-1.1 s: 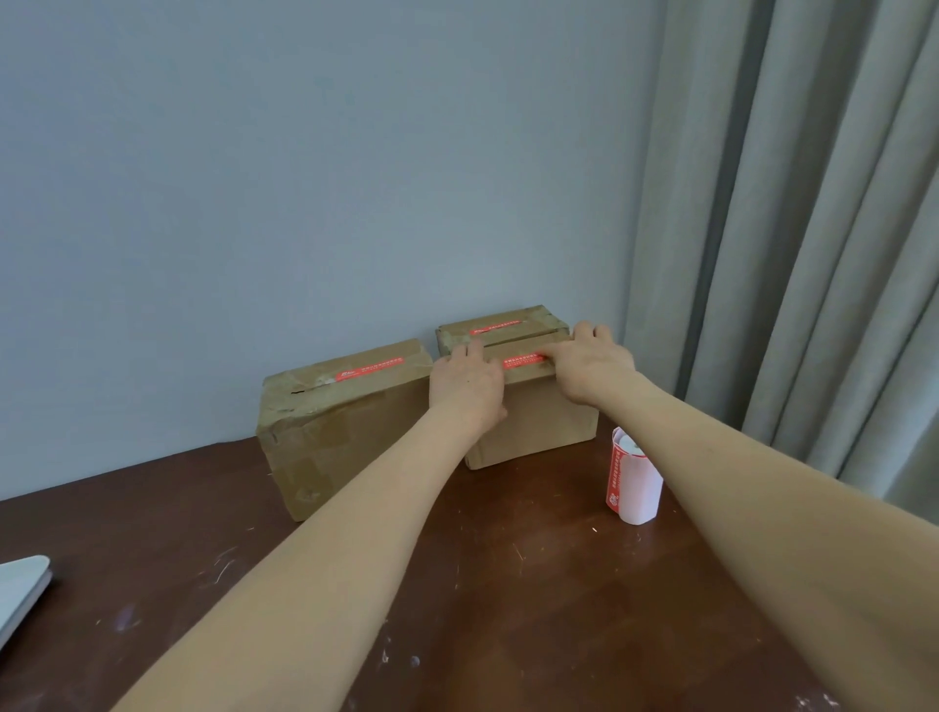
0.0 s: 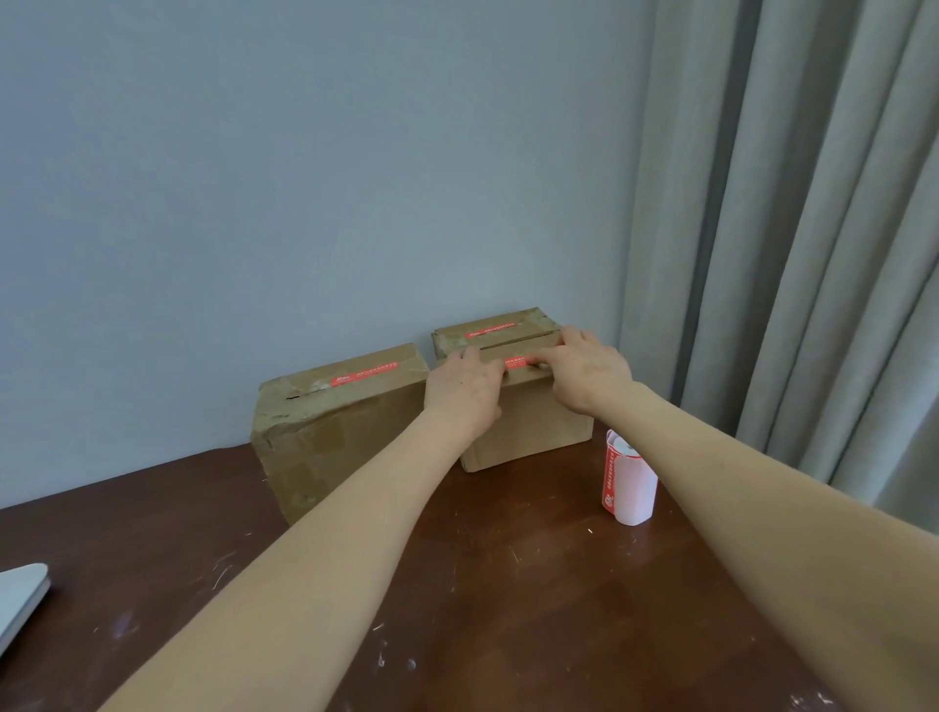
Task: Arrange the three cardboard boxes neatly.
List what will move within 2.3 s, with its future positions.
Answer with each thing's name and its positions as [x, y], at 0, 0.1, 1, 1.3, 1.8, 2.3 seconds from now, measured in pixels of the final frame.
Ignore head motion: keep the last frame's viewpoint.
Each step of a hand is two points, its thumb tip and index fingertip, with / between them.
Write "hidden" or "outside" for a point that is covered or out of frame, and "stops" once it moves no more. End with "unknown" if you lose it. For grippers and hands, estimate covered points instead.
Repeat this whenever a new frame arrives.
left hand: [493, 395]/[497, 361] [492, 395]/[490, 366] [485, 394]/[477, 381] [482, 394]/[485, 369] [484, 394]/[477, 376] [479, 390]/[483, 360]
right hand: [560, 367]/[527, 352] [564, 366]/[539, 357] [566, 367]/[537, 357] [567, 373]/[537, 355] [568, 370]/[542, 359] [573, 372]/[543, 333]

